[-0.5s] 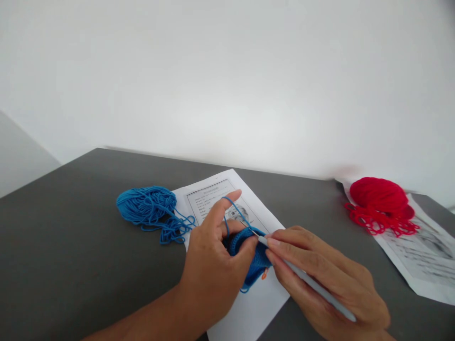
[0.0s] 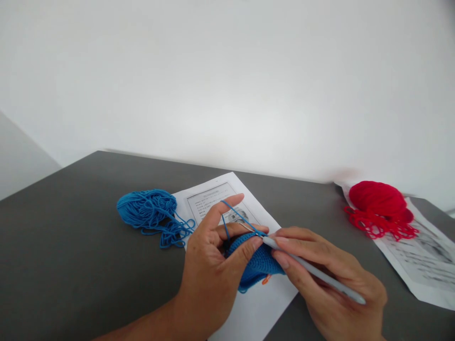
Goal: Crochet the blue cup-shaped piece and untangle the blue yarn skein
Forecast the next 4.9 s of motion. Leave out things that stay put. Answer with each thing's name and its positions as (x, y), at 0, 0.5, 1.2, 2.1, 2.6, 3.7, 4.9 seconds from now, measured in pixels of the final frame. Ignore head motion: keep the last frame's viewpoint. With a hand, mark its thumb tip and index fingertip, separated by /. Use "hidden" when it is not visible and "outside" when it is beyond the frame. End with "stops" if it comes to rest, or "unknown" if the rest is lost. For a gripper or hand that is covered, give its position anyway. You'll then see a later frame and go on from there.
blue crocheted cup-shaped piece: (257, 262) (252, 269) (252, 258) (251, 273) (254, 265) (236, 269) (242, 284)
gray crochet hook: (304, 264) (279, 266) (310, 288) (345, 272) (299, 245) (286, 276) (350, 267)
left hand: (268, 232)/(238, 198) (268, 231)/(245, 193) (268, 226)/(232, 188) (263, 245)/(258, 204) (260, 235)/(249, 196) (267, 237)/(260, 190) (274, 251)/(261, 207)
right hand: (277, 253)/(273, 246) (277, 281)/(261, 267) (295, 271)/(272, 258) (306, 262)/(297, 261) (286, 236)/(277, 228) (277, 291)/(270, 280) (314, 265)/(299, 251)

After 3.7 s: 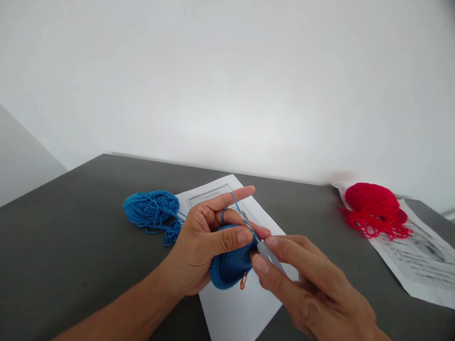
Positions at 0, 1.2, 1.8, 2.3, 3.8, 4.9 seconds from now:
blue crocheted cup-shaped piece: (232, 258) (239, 275) (240, 285) (238, 284) (254, 274) (254, 270)
gray crochet hook: (276, 263) (330, 255) (335, 253) (333, 254) (298, 240) (314, 247)
left hand: (259, 229)/(255, 190) (267, 244)/(257, 206) (268, 255)/(267, 218) (267, 257)/(269, 224) (273, 242)/(248, 207) (263, 239)/(247, 207)
right hand: (270, 280)/(260, 263) (302, 256)/(287, 242) (315, 257)/(298, 246) (312, 259)/(300, 250) (282, 238)/(276, 229) (288, 241)/(281, 234)

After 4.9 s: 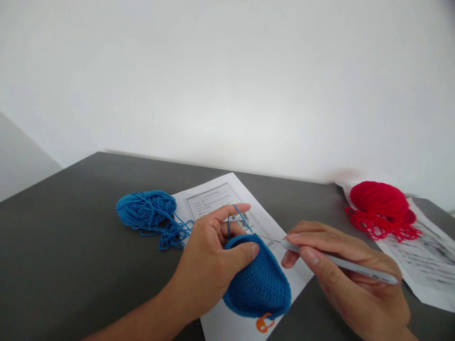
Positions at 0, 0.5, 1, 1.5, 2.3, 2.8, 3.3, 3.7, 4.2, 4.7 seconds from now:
blue crocheted cup-shaped piece: (257, 279) (257, 275) (259, 276) (258, 273) (255, 256) (252, 250) (251, 252) (249, 249) (248, 250) (251, 260)
gray crochet hook: (327, 258) (327, 262) (330, 266) (331, 269) (318, 286) (313, 287) (308, 275) (309, 283) (304, 296) (319, 275)
left hand: (267, 246)/(249, 208) (265, 243)/(248, 208) (262, 241)/(246, 207) (260, 240)/(246, 206) (244, 230)/(244, 202) (243, 226)/(245, 202) (253, 224)/(239, 196) (246, 225)/(240, 198) (244, 226)/(244, 201) (248, 228)/(246, 202)
right hand: (296, 248)/(288, 242) (293, 248)/(285, 246) (294, 249)/(286, 247) (295, 248)/(285, 247) (286, 262)/(278, 252) (283, 259)/(272, 251) (279, 254)/(272, 244) (279, 260)/(271, 251) (277, 263)/(264, 256) (283, 251)/(278, 248)

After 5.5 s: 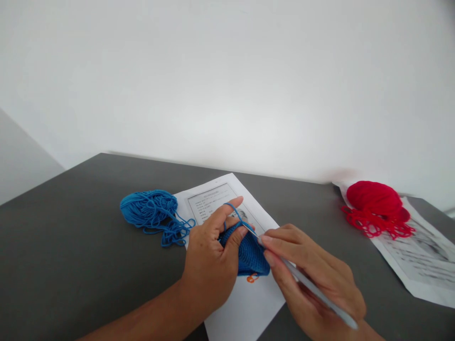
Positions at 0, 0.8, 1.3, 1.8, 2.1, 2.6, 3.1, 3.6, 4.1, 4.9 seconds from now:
blue crocheted cup-shaped piece: (247, 252) (251, 262) (244, 264) (241, 262) (242, 262) (243, 256) (243, 263) (244, 273) (243, 270) (243, 266)
gray crochet hook: (299, 275) (299, 250) (275, 260) (263, 247) (262, 243) (270, 254) (315, 294) (329, 247) (346, 279) (299, 237)
left hand: (242, 224)/(242, 201) (260, 230)/(248, 202) (264, 224)/(249, 199) (266, 224)/(248, 198) (266, 226)/(247, 197) (255, 224)/(245, 195) (256, 238)/(253, 202) (265, 245)/(266, 210) (260, 246)/(264, 211) (263, 236)/(265, 211)
right hand: (272, 252)/(260, 246) (277, 252)/(273, 237) (283, 288)/(256, 262) (262, 309)/(248, 261) (266, 292)/(248, 256) (284, 309)/(256, 269) (298, 271)/(275, 265) (304, 245)/(294, 239) (301, 265)/(281, 261) (300, 229)/(286, 228)

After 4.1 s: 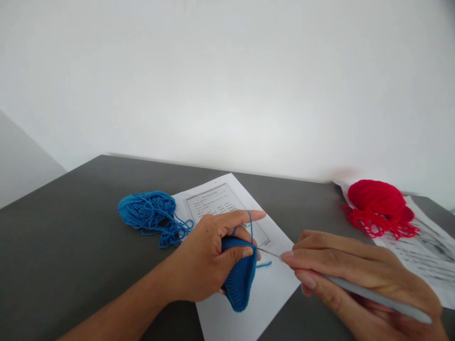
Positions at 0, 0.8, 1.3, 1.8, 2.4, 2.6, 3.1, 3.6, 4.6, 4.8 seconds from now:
blue crocheted cup-shaped piece: (240, 272) (239, 268) (242, 257) (237, 251) (232, 264) (234, 265) (232, 261) (223, 259) (218, 264) (218, 266)
gray crochet hook: (343, 283) (295, 239) (293, 252) (276, 286) (291, 266) (303, 259) (314, 255) (318, 264) (323, 268) (327, 269)
left hand: (256, 248)/(261, 212) (259, 237)/(261, 211) (251, 228)/(245, 203) (253, 219)/(242, 199) (254, 227)/(250, 201) (257, 226)/(252, 203) (259, 227)/(255, 207) (252, 235)/(252, 218) (250, 244)/(252, 229) (251, 247)/(247, 247)
right hand: (297, 267)/(276, 263) (296, 230)/(282, 229) (272, 252)/(267, 231) (260, 265)/(249, 233) (279, 264)/(266, 237) (287, 259)/(271, 241) (298, 254)/(288, 238) (299, 261)/(286, 247) (300, 265)/(285, 254) (303, 268)/(288, 256)

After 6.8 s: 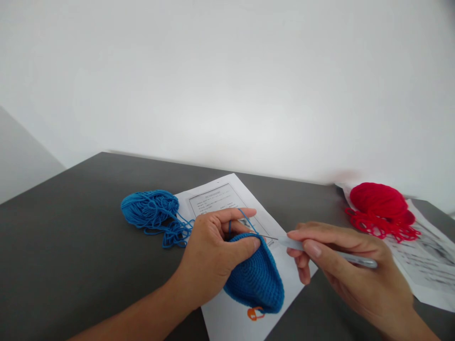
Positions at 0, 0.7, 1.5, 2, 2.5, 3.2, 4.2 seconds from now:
blue crocheted cup-shaped piece: (255, 275) (251, 260) (251, 251) (257, 261) (254, 266) (246, 264) (239, 251)
gray crochet hook: (318, 250) (320, 265) (308, 265) (294, 267) (299, 269) (290, 266) (277, 250)
left hand: (266, 242)/(257, 215) (251, 231)/(250, 209) (245, 224)/(246, 207) (257, 233)/(257, 215) (269, 231)/(256, 207) (272, 230)/(260, 208) (249, 225)/(251, 209)
right hand: (300, 245)/(291, 237) (297, 255)/(278, 242) (286, 251)/(275, 240) (276, 253)/(261, 242) (284, 259)/(266, 245) (287, 288)/(261, 254) (310, 294)/(269, 264)

